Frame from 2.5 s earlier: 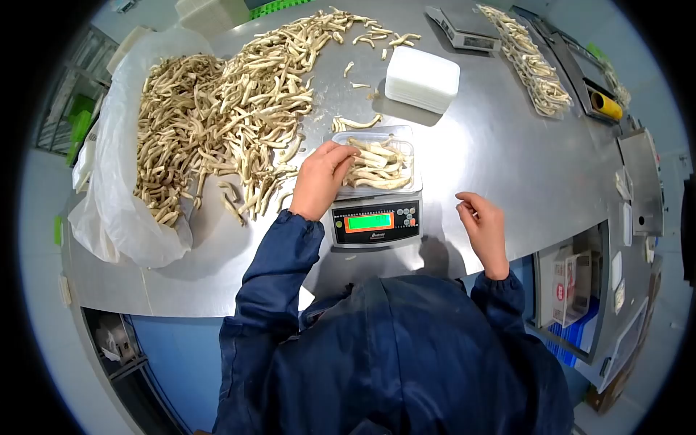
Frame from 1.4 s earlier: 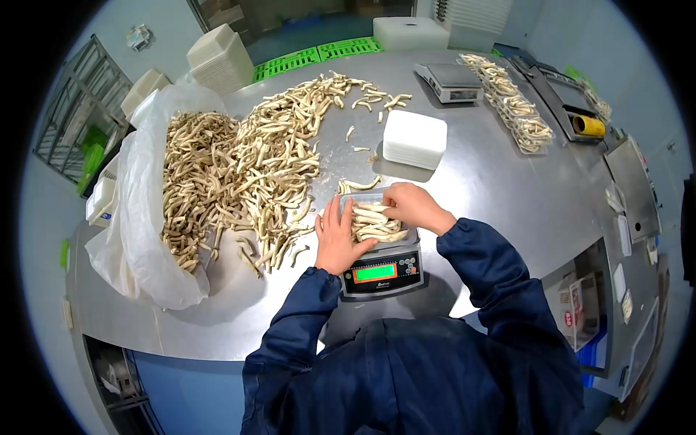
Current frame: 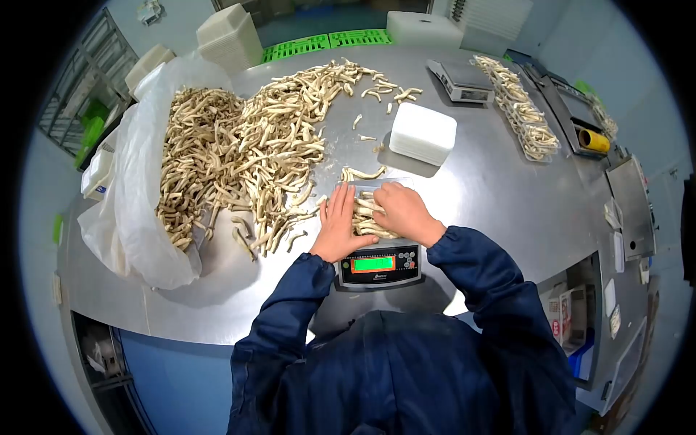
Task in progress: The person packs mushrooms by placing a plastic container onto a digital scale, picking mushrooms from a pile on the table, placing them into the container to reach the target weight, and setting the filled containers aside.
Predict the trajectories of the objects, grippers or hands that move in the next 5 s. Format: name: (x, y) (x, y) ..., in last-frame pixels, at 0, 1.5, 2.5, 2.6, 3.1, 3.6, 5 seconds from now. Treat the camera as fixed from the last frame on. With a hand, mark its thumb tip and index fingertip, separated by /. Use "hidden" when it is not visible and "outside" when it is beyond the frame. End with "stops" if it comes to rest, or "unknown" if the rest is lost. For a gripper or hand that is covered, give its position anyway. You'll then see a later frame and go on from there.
left hand: (376, 240)/(351, 187) (373, 241)/(360, 194) (362, 234)/(356, 224) (362, 234)/(355, 224) (370, 227)/(365, 205) (371, 230)/(360, 198) (366, 226)/(345, 190)
right hand: (378, 212)/(382, 203) (379, 229)/(376, 196) (390, 211)/(391, 205) (390, 216)/(390, 209) (397, 210)/(395, 195) (398, 215)/(393, 204) (380, 214)/(383, 182)

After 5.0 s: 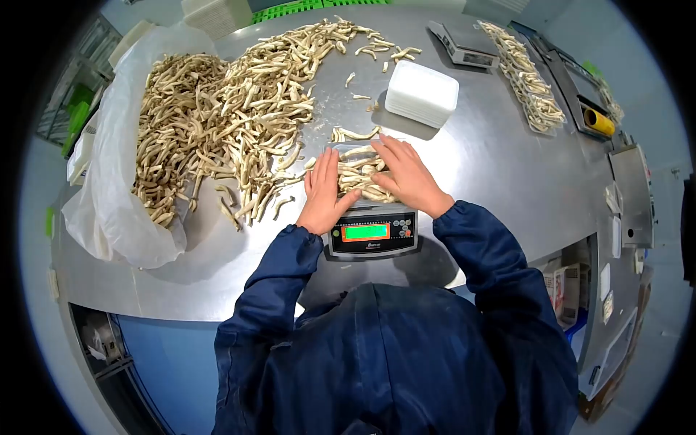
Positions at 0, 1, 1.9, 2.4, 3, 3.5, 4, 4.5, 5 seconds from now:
clear plastic tray of mushrooms: (369, 174) (369, 174) (369, 174) (369, 174) (369, 174) (370, 174) (405, 168) (552, 159) (552, 159)
left hand: (358, 191)/(334, 152) (365, 193)/(352, 152) (363, 198)/(342, 155) (358, 202)/(329, 153) (274, 261)/(259, 245) (271, 269)/(256, 250) (284, 257)/(268, 233) (285, 222)/(269, 199) (271, 219)/(249, 199)
right hand: (374, 178)/(377, 143) (403, 180)/(402, 169) (397, 174)/(399, 166) (376, 169)/(382, 137) (452, 145)/(447, 144) (402, 139)/(400, 138) (443, 160)/(441, 161) (558, 183)/(559, 183) (547, 173)/(549, 172)

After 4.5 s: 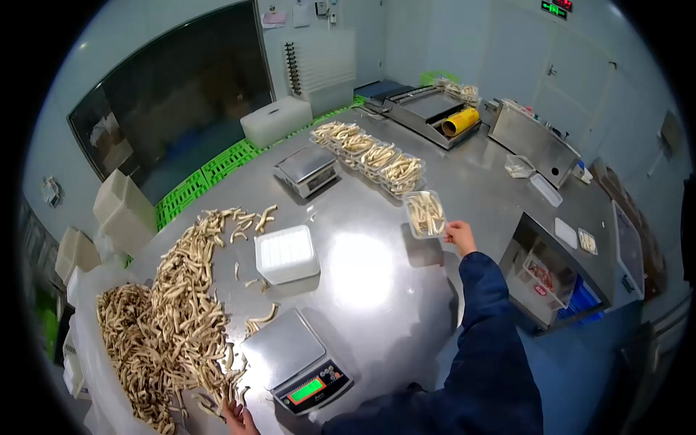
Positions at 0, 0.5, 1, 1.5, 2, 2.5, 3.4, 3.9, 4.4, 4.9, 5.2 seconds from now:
clear plastic tray: (286, 249) (286, 249) (286, 249) (286, 249) (281, 250) (259, 241) (274, 352) (275, 353) (275, 353) (280, 349) (286, 344)
left hand: (245, 409)/(226, 397) (233, 412)/(212, 403) (225, 410)/(203, 399) outside outside outside (230, 418)/(229, 407) (244, 433)/(243, 424) (246, 408)/(240, 395) (260, 377)/(244, 367) (250, 373)/(236, 364)
right hand: (445, 228)/(446, 227) (438, 220)/(439, 218) (385, 211)/(384, 206) (289, 264)/(294, 262) (285, 264)/(282, 261) (265, 238)/(266, 242) (284, 373)/(277, 371) (345, 351)/(340, 340) (335, 375)/(329, 350) (337, 359)/(329, 339) (283, 297)/(285, 290)

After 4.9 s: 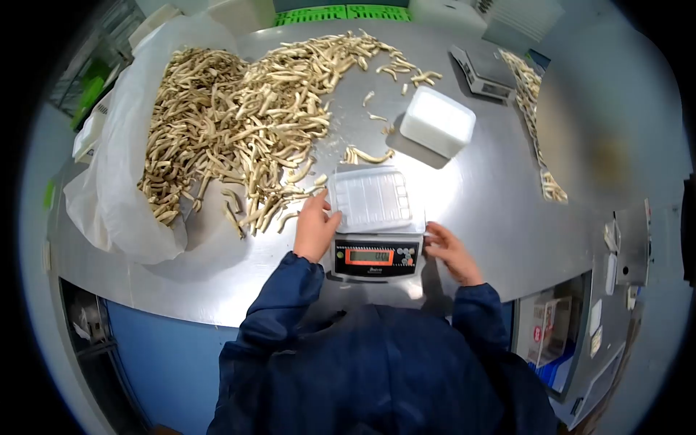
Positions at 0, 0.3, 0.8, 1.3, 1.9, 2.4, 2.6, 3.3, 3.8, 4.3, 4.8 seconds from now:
clear plastic tray: (371, 199) (383, 199) (383, 203) (383, 203) (383, 203) (383, 203) (383, 203) (383, 203) (383, 203) (383, 203) (383, 211)
large handful of pale mushrooms: hidden hidden (266, 202) (277, 188) (249, 178) (242, 160) (262, 149) (373, 193) (375, 202) (383, 203) (390, 208)
left hand: (338, 214)/(325, 192) (339, 203)/(325, 183) (276, 233)/(229, 219) (256, 190)/(226, 174) (243, 179)/(230, 149) (208, 170)/(214, 152) (212, 175)/(229, 170) (306, 163)/(316, 153) (334, 177)/(341, 164) (366, 231)/(372, 171) (372, 211)/(383, 177)
right hand: (428, 249)/(428, 225) (421, 154)/(419, 149) (365, 160)/(371, 151) (288, 172)/(298, 189) (236, 153)/(246, 158) (243, 137)/(245, 144) (252, 132)/(254, 135) (386, 201)/(378, 197) (399, 170)/(387, 162) (417, 176)/(418, 163) (412, 202)/(412, 194)

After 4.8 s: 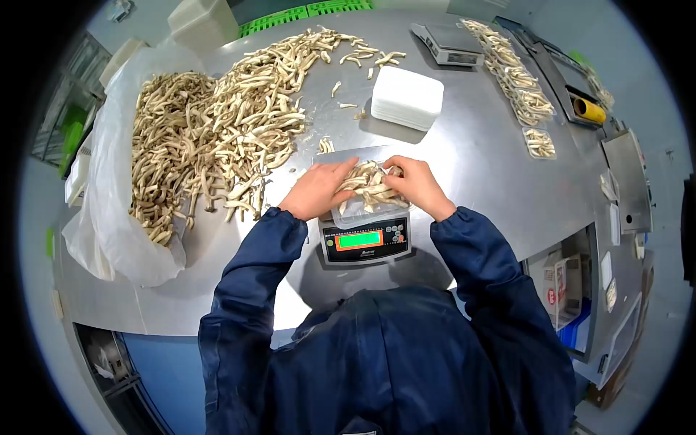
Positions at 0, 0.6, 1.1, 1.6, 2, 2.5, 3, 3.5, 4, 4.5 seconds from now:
large handful of pale mushrooms: (369, 187) (375, 189) (369, 192) (366, 194) (356, 197) (368, 195) stops
small handful of pale mushrooms: hidden hidden hidden hidden (237, 203) (246, 197) (225, 204) (302, 160) (350, 165) (263, 240)
left hand: (351, 193)/(356, 158) (367, 173)/(371, 152) (352, 183)/(361, 165) (363, 205)/(357, 165) (284, 204)/(270, 192) (257, 196)/(226, 188) (227, 212)/(222, 203) (297, 166)/(305, 156) (348, 173)/(355, 168) (260, 243)/(262, 232)
right hand: (389, 178)/(389, 170) (411, 176)/(411, 170) (396, 196)/(392, 190) (382, 187)/(380, 178) (362, 207)/(353, 173) (448, 190)/(448, 174) (447, 196)/(442, 188) (456, 198)/(454, 191) (446, 203)/(442, 196) (440, 177)/(436, 163)

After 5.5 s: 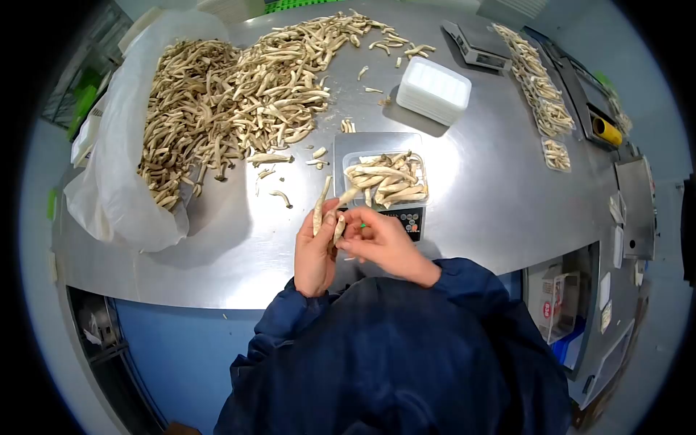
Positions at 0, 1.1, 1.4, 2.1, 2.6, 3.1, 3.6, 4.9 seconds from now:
clear plastic tray: (385, 179) (385, 179) (385, 179) (385, 179) (379, 175) (377, 174) (371, 173) (379, 172)
large handful of pale mushrooms: (386, 181) (386, 181) (386, 181) (386, 181) (383, 175) (378, 174) (372, 173) (379, 173)
small handful of pale mushrooms: (325, 210) (273, 218) (268, 177) stops
left hand: (329, 216)/(334, 201) (275, 229)/(273, 213) (272, 181)/(245, 160) (391, 202)/(376, 144) (381, 212)/(370, 147) (379, 206)/(363, 147) (370, 202)/(350, 143) (376, 200)/(359, 196)
right hand: (344, 240)/(343, 228) (447, 164)/(448, 151) (463, 192)/(464, 185) (405, 187)/(409, 151) (402, 191)/(405, 181) (395, 184)/(393, 172) (383, 195)/(379, 165) (406, 195)/(410, 187)

